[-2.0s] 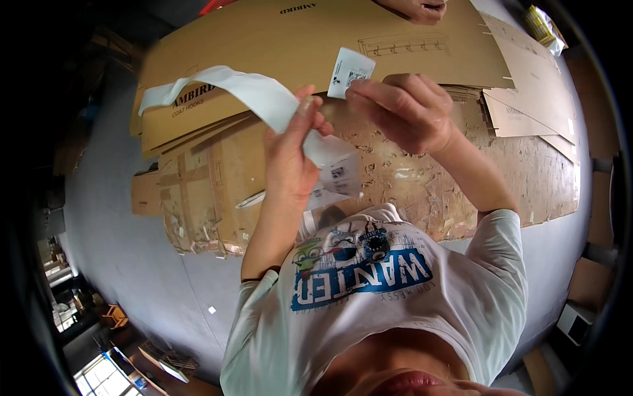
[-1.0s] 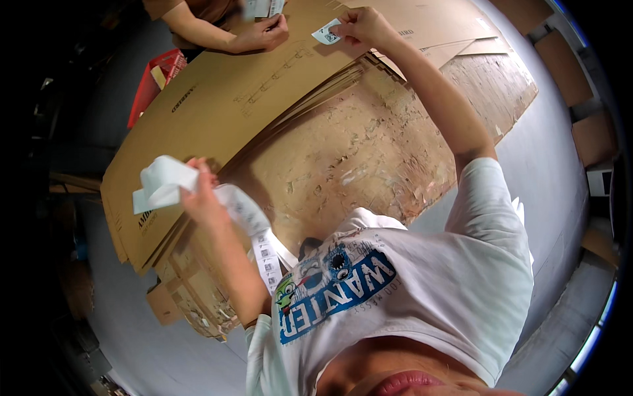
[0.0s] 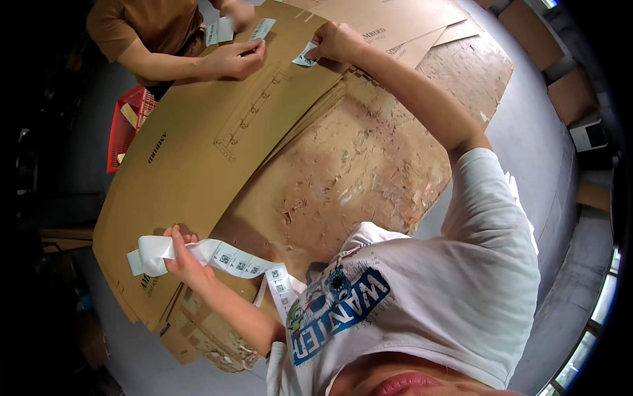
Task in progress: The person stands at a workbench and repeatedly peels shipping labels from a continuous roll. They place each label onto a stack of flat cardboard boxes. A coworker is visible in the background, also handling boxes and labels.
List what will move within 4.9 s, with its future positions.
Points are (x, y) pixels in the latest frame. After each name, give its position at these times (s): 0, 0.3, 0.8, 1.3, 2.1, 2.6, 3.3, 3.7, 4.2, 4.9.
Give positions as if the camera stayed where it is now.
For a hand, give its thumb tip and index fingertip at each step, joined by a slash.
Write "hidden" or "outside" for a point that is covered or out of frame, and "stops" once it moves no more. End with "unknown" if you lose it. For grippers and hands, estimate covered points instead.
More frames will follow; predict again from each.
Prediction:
white label backing strip: (188, 252) (187, 252) (188, 249) (182, 264) (152, 356) (178, 335) (216, 286) (267, 241) (250, 225) (230, 277)
white QR code label: (307, 55) (306, 53) (314, 54) (309, 57) (305, 53) (315, 40) outside hidden hidden hidden
flat AMBIRD cardboard box: (196, 148) (196, 148) (196, 148) (196, 148) (206, 161) (179, 177) (279, 72) (389, 12) (377, 29) (385, 33)
left hand: (174, 229)/(172, 228) (175, 230)/(173, 228) (176, 229)/(173, 227) (164, 249)/(162, 244) (135, 343)/(139, 346) (125, 317)/(124, 321) (220, 264)/(218, 269) (250, 207)/(249, 201) (217, 211)/(224, 207) (177, 283)/(195, 255)
right hand: (309, 58)/(321, 48) (307, 57)/(321, 47) (324, 44)/(343, 40) (308, 79)/(324, 59) (364, 39)/(363, 45) (375, 20)/(371, 24) (330, 120)/(319, 126) (420, 29)/(416, 27) (408, 46)/(414, 54) (263, 278)/(229, 246)

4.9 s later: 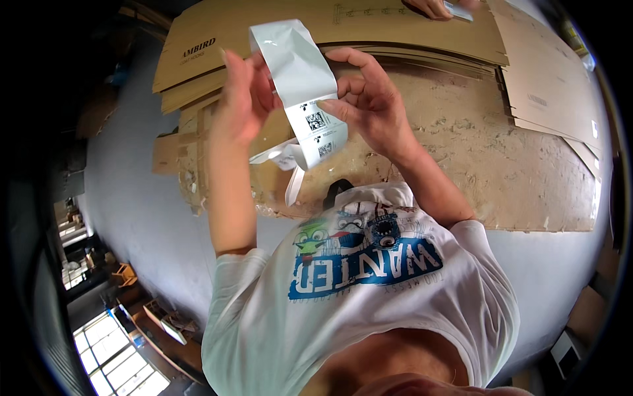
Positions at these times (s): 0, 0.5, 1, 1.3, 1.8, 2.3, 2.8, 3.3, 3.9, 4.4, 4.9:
white label backing strip: (300, 84) (327, 84) (323, 74) (307, 77) (300, 76) (290, 88) (269, 89) (325, 74) (342, 78) (281, 56) (289, 49)
white QR code label: (314, 118) (343, 127) (503, 38) (465, 20) (462, 24) (461, 23) (461, 23) (461, 23) (461, 23) hidden hidden
white QR code label: hidden hidden hidden hidden hidden hidden hidden (345, 122) (355, 127) (443, 66) (474, 30)
left hand: (254, 47)/(286, 49) (335, 95)/(343, 85) (333, 71)/(327, 60) (319, 76)/(312, 68) (312, 77)/(308, 69) (292, 81)/(290, 74) (273, 81)/(275, 69) (324, 65)/(334, 65) (350, 98)/(356, 90) (283, 33)/(283, 19) (295, 32)/(299, 20)
right hand: (325, 108)/(327, 60) (360, 115)/(355, 102) (506, 57)/(506, 52) (477, 26)/(477, 30) (473, 27)/(473, 33) (480, 33)/(495, 34) (424, 97)/(432, 79) (356, 105)/(353, 82) (375, 123)/(372, 114) (464, 69)/(467, 66) (486, 27)/(487, 32)

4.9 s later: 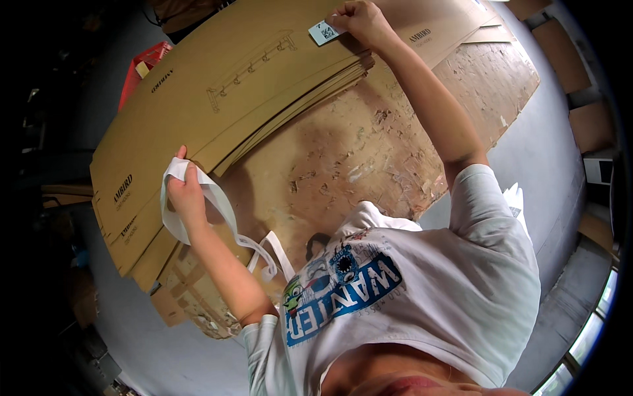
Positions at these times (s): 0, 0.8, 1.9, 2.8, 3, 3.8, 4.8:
white label backing strip: (196, 183) (200, 183) (195, 184) (231, 169) (194, 177) (138, 263) (245, 232)
white QR code label: (325, 32) (324, 36) (334, 41) (343, 35) (346, 35) (465, 23) (521, 6)
flat AMBIRD cardboard box: (203, 109) (203, 109) (233, 71) (242, 79) (222, 80) (258, 87) (443, 10)
left hand: (189, 166)/(184, 150) (192, 167)/(187, 150) (193, 169)/(185, 154) (190, 161)/(180, 156) (196, 165)/(188, 158) (138, 244)/(138, 242) (218, 216)/(216, 210)
right hand: (333, 22)/(337, 24) (329, 29)/(335, 27) (398, 36)/(391, 44) (408, 34)/(394, 32) (398, 37)/(377, 39) (410, 72)/(391, 73) (494, 27)/(497, 34)

